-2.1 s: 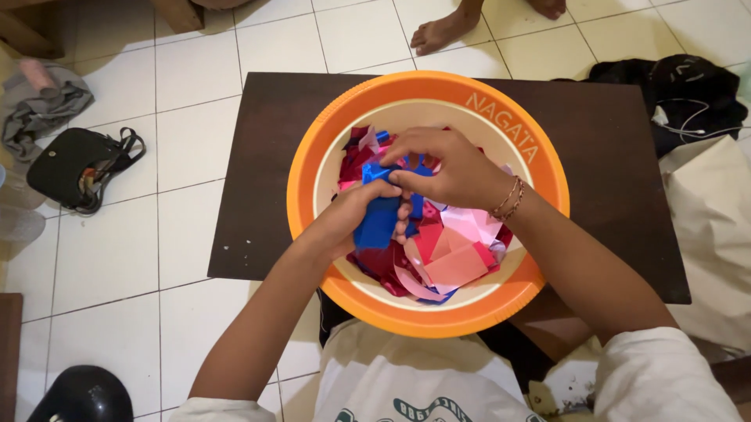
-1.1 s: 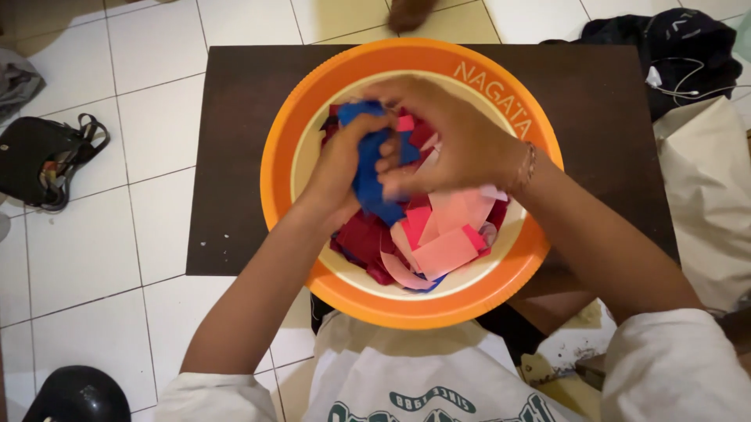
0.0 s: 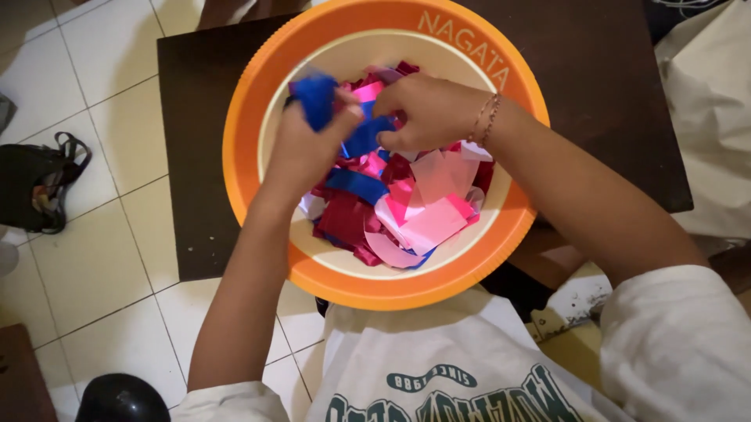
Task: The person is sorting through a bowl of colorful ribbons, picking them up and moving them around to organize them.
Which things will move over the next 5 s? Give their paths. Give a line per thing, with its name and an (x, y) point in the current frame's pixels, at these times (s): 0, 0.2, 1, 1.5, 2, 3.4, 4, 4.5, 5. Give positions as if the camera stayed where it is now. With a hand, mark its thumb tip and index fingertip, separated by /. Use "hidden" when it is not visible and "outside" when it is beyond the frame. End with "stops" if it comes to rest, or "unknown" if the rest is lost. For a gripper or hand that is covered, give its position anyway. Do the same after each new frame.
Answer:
bundle of blue ribbons: (315, 102) (336, 114) (333, 127) (333, 136) (340, 135) (300, 125) (299, 126) (295, 129) (309, 126)
blue ribbon piece: (368, 131) (373, 122) (349, 127) (355, 149) hidden hidden hidden hidden hidden
blue ribbon strip: (356, 184) (356, 184) (356, 184) (356, 184) (356, 184) (356, 184) (349, 170) (351, 121) (349, 124)
left hand: (355, 114)/(352, 105) (364, 134)/(352, 125) (304, 56)/(348, 110) (341, 89)/(357, 117) (361, 121)/(359, 120) (307, 93)/(308, 83) (308, 92)/(308, 80) (320, 106)/(327, 92) (313, 94)/(341, 103)
right hand: (393, 139)/(398, 136) (387, 134)/(403, 132) (359, 97)/(357, 93) (357, 96)/(357, 87) (350, 105)/(362, 96) (359, 130)/(362, 128) (370, 176)/(369, 165) (374, 115)/(354, 107) (363, 130)/(349, 33)

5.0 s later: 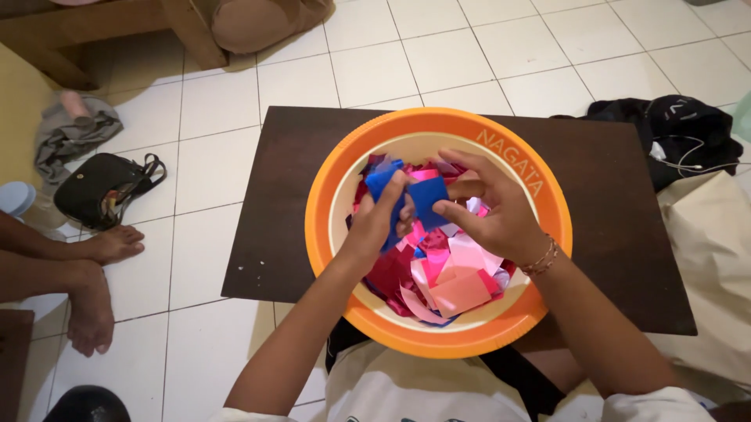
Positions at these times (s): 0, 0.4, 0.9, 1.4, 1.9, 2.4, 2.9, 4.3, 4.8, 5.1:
bundle of blue ribbons: (385, 197) (388, 190) (408, 204) (398, 193) (415, 221) (405, 220) (360, 200) (385, 148) stops
blue ribbon strip: (428, 202) (428, 200) (429, 211) (417, 267) (424, 227) hidden hidden hidden hidden hidden
blue ribbon piece: (415, 204) (415, 204) (415, 204) (415, 204) (415, 204) (415, 204) (415, 204) (408, 205) (412, 187) (428, 166)
left hand: (397, 175)/(413, 186) (429, 205)/(414, 195) (431, 225)/(423, 215) (415, 182)/(420, 204) (435, 235)/(432, 228) (429, 219)/(430, 214) (381, 190)/(387, 183) (410, 161)/(411, 157) (408, 160)/(412, 151) (421, 159)/(415, 146)
right hand: (435, 208)/(444, 142) (433, 209)/(431, 172) (440, 214)/(435, 203) (431, 250)/(427, 245) (432, 211)/(433, 201) (443, 189)/(447, 173) (439, 188)/(438, 182) (415, 221)/(407, 197) (428, 222)/(424, 215) (434, 188)/(430, 169)

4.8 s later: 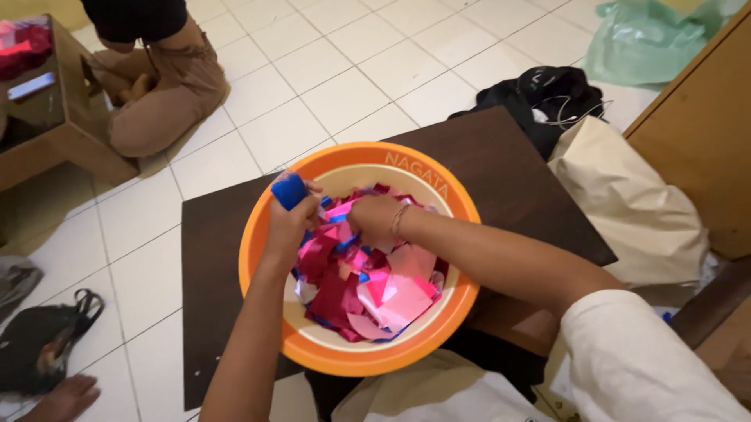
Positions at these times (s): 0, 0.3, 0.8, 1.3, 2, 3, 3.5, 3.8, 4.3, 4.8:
bundle of blue ribbons: (290, 193) (292, 194) (298, 194) (300, 197) (326, 220) (317, 214) (326, 216) (309, 209) (295, 202) (295, 195)
blue ribbon piece: (341, 219) (340, 197) (338, 200) (340, 194) (330, 221) hidden hidden hidden hidden hidden
blue ribbon strip: hidden hidden hidden hidden hidden (353, 227) (353, 227) (353, 227) (352, 220) (342, 205)
left hand: (317, 199)/(318, 190) (327, 194)/(321, 185) (330, 198)/(322, 194) (335, 199)/(324, 197) (313, 173)/(339, 201) (331, 208)/(334, 198) (335, 198)/(339, 202) (320, 188)/(323, 190) (313, 186)/(313, 186) (317, 188)/(317, 184)
right hand: (366, 244)/(361, 239) (351, 213)/(342, 199) (341, 214)/(338, 197) (356, 205)/(336, 172) (348, 224)/(344, 216) (342, 209)/(336, 182) (334, 251)/(314, 181) (339, 207)/(331, 173) (369, 229)/(363, 216) (362, 218)/(360, 211)

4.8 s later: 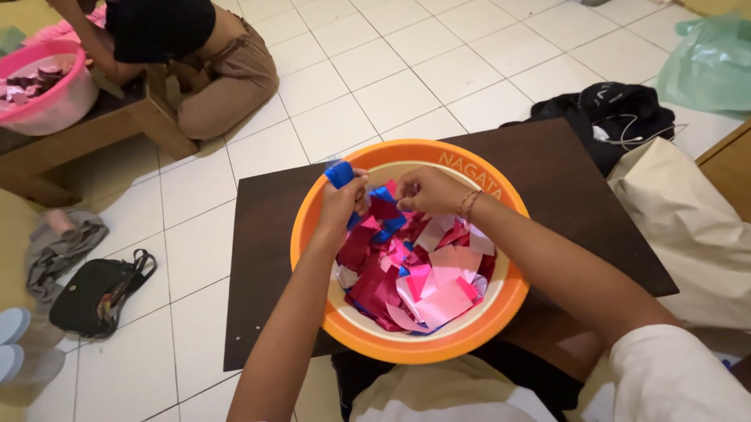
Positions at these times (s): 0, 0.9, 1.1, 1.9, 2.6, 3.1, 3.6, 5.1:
bundle of blue ribbons: (343, 183) (349, 183) (349, 183) (345, 181) (371, 212) (376, 212) (372, 208) (348, 199)
blue ribbon strip: (386, 197) (385, 192) (385, 189) (384, 178) (376, 212) hidden hidden hidden
left hand: (365, 178)/(365, 174) (373, 192)/(367, 187) (376, 190)/(368, 188) (367, 186)/(364, 192) (392, 183)/(391, 197) (394, 209)/(392, 206) (385, 199)/(386, 196) (359, 174)/(361, 181)
right hand: (404, 212)/(402, 205) (409, 192)/(402, 183) (406, 183)/(401, 178) (405, 176)/(403, 173) (397, 205)/(400, 199) (396, 198)/(396, 195) (392, 198)/(392, 178) (392, 200)/(389, 181)

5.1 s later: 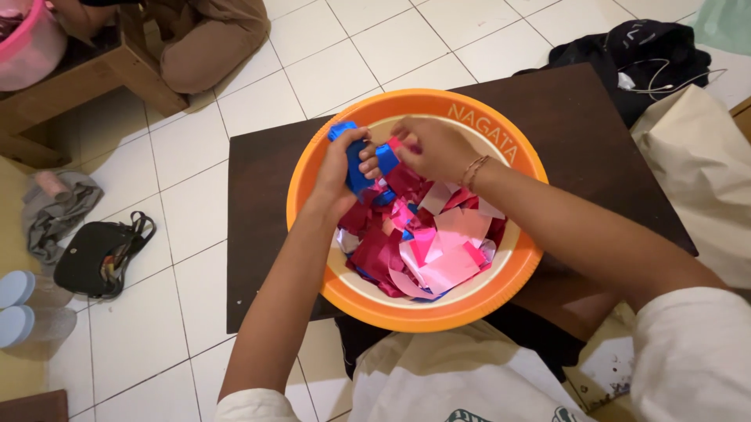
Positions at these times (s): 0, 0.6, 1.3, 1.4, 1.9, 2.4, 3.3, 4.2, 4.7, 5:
bundle of blue ribbons: (351, 156) (353, 155) (361, 148) (359, 147) (350, 145) (368, 145) (355, 140) (377, 168) (379, 170) (378, 176)
blue ribbon piece: (386, 158) (392, 159) (394, 165) (393, 166) (391, 164) (404, 176) (398, 158) (382, 170) hidden hidden
left hand: (362, 127)/(365, 136) (371, 135)/(371, 143) (390, 146)/(385, 147) (393, 142)/(387, 149) (382, 137)/(378, 138) (399, 165)/(392, 151) (391, 153)/(382, 141) (400, 151)/(397, 150) (392, 169)/(394, 162) (393, 172)/(395, 166)
right hand: (400, 156)/(396, 136) (392, 178)/(392, 163) (400, 157)/(402, 145) (402, 155)/(403, 142) (392, 154)/(390, 153) (403, 162)/(388, 135) (409, 141)/(401, 127) (396, 153)/(396, 150) (392, 158)/(390, 127) (393, 162)/(386, 140)

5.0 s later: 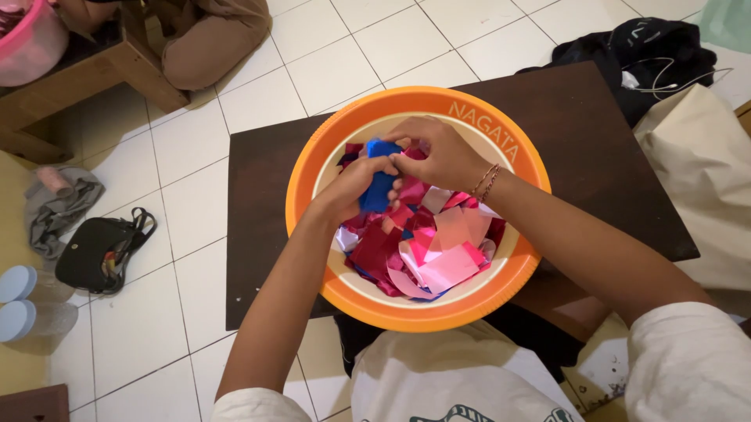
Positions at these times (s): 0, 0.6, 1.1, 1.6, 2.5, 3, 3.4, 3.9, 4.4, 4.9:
bundle of blue ribbons: (379, 175) (374, 174) (367, 166) (355, 159) (352, 155) (349, 156) (343, 156) (365, 166) (372, 167) (353, 154)
narrow blue ribbon strip: hidden hidden hidden (390, 165) (387, 160) (393, 156) (412, 174) (385, 199) (386, 195) (376, 132)
left hand: (394, 170)/(396, 165) (393, 158)/(390, 159) (374, 129)/(376, 145) (365, 127)/(368, 139) (361, 126)/(364, 139) (360, 126)/(364, 138) (353, 126)/(356, 139) (381, 137)/(389, 153) (392, 145)/(380, 163) (372, 128)/(373, 139)
right hand: (394, 161)/(387, 138) (396, 151)/(388, 135) (376, 203)/(379, 163) (392, 152)/(396, 147) (402, 192)/(388, 176) (397, 159)/(389, 140) (392, 168)/(418, 158) (399, 134)/(407, 130) (374, 171)/(379, 170) (376, 164)/(373, 150)

